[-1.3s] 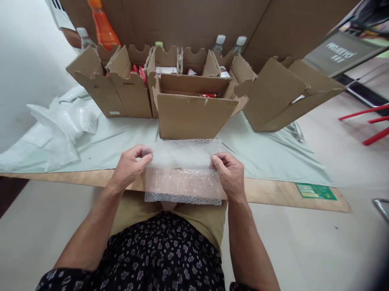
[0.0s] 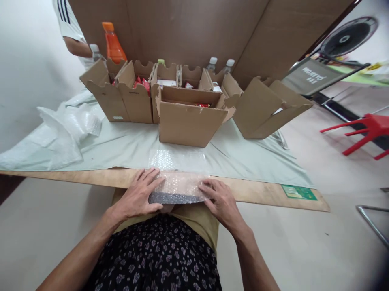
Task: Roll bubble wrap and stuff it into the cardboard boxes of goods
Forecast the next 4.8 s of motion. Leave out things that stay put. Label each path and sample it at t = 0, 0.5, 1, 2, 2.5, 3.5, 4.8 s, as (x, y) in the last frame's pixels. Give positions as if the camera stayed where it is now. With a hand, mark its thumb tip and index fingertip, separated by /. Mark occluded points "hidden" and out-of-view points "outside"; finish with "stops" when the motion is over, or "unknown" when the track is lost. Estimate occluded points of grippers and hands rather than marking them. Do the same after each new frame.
bubble wrap sheet: (180, 177) (180, 178) (182, 174) (175, 178) (173, 178) (168, 163) (169, 165)
left hand: (159, 203)/(164, 179) (151, 180)/(156, 180) (157, 169)/(159, 165) (149, 156)/(150, 155) (168, 165)/(173, 163) (158, 175)/(159, 161) (161, 171)/(164, 168)
right hand: (205, 193)/(198, 187) (207, 188)/(206, 185) (205, 181)/(206, 179) (194, 187)/(195, 172) (176, 206)/(170, 200) (174, 185)/(168, 177) (175, 178)/(172, 173)

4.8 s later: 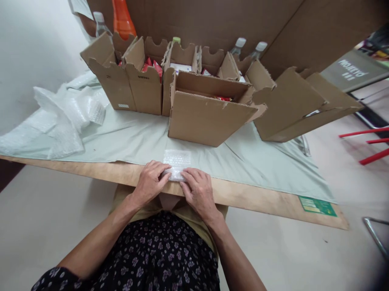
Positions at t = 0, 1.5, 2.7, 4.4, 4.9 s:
bubble wrap sheet: (177, 166) (178, 167) (182, 160) (256, 83) (233, 107)
left hand: (169, 171)/(172, 169) (171, 171)/(172, 172) (169, 168)/(169, 164) (190, 157)/(195, 157) (190, 157)/(195, 156)
right hand: (183, 180)/(180, 174) (185, 176)/(183, 171) (188, 166)/(184, 163) (262, 92)/(258, 91) (244, 107)/(248, 110)

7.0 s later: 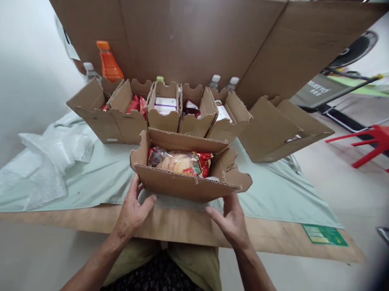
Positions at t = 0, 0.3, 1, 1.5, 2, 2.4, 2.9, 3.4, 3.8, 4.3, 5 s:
cardboard box with snack bag: (185, 170) (185, 170) (238, 158) (274, 150) (261, 138) (258, 127) stops
cardboard box with white carton: (227, 117) (227, 117) (227, 117) (227, 117) (227, 117) (227, 117) (227, 130) (265, 193) (254, 184) (182, 150) (189, 143)
left hand: (153, 192)/(145, 170) (152, 194)/(144, 174) (184, 185)/(187, 171) (185, 188)/(190, 179) (185, 190)/(191, 183) (186, 191)/(192, 186) (185, 186)/(190, 178) (188, 190)/(190, 170) (205, 180)/(204, 159) (156, 169)/(150, 150) (104, 179)/(104, 168)
right hand: (206, 204)/(214, 185) (211, 203)/(215, 162) unknown

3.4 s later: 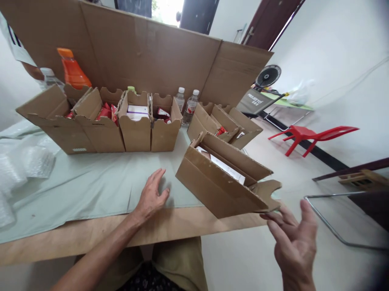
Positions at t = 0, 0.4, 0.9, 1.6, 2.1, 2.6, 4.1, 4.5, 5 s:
bubble wrap sheet: (7, 198) (7, 198) (7, 198) (7, 198) outside outside (104, 214) (109, 214) (105, 221)
cardboard box with white carton: (224, 178) (213, 171) (153, 150) (160, 144) (159, 143) (152, 150) stops
left hand: (165, 188)/(165, 170) (179, 176)/(177, 158) (132, 172)/(125, 155) (70, 191)/(71, 179) (21, 202)/(3, 191) (92, 215)/(93, 196) (99, 201)/(107, 191) (111, 201)/(119, 192) (101, 204)/(112, 193)
right hand: (264, 216)/(290, 196) (226, 199)/(234, 191) (173, 166)/(180, 160) (170, 171)/(178, 169) (170, 172)/(176, 169) (179, 176)/(184, 168) (144, 214)/(139, 214) (153, 225)/(144, 226) (126, 251)/(119, 256)

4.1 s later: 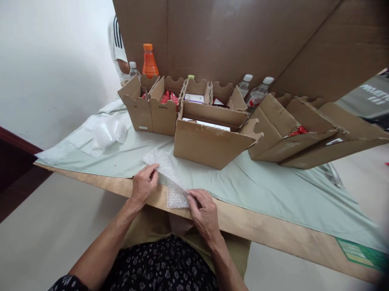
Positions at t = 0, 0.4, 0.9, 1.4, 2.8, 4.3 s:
bubble wrap sheet: (170, 178) (179, 177) (170, 184) (171, 184) (170, 178) (168, 175)
left hand: (155, 171)/(160, 166) (164, 174)/(170, 170) (155, 175)/(164, 169) (154, 175)/(163, 168) (152, 174)/(157, 161) (165, 196)/(168, 199)
right hand: (189, 194)/(184, 193) (201, 205)/(195, 202) (172, 216)/(167, 218) (173, 216)/(168, 218) (180, 201)/(175, 199) (179, 206)/(177, 200)

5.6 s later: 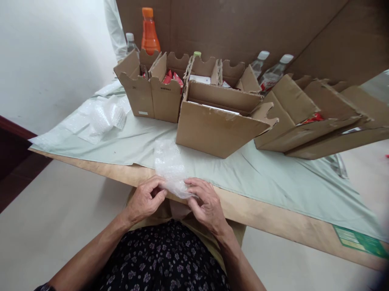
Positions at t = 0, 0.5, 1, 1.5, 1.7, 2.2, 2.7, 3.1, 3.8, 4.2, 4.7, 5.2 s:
bubble wrap sheet: (171, 170) (169, 171) (169, 170) (167, 172) (168, 171) (168, 178) (177, 173) (182, 182) (212, 188) (323, 112) (253, 125) (250, 124)
cardboard box with white carton: (219, 122) (219, 122) (219, 122) (219, 122) (219, 122) (219, 122) (219, 122) (219, 122) (227, 122) (222, 121) (222, 118) (225, 115)
left hand: (165, 189)/(168, 189) (159, 188)/(156, 197) (158, 183)/(160, 179) (157, 186)/(163, 184) (160, 176)/(165, 170) (160, 177)/(165, 173) (160, 177)/(160, 172) (179, 183)/(184, 172) (198, 119)/(210, 113) (191, 128)/(204, 127) (191, 129)/(203, 127) (187, 125)/(193, 107)
right hand: (190, 194)/(185, 194) (185, 188)/(183, 189) (173, 196)/(168, 188) (177, 187)/(172, 186) (178, 187)/(173, 178) (176, 183)/(171, 177) (179, 176)/(176, 171) (183, 188)/(186, 167) (218, 178)/(215, 180) (341, 106)/(362, 101) (253, 120)/(258, 128) (274, 119)/(269, 122)

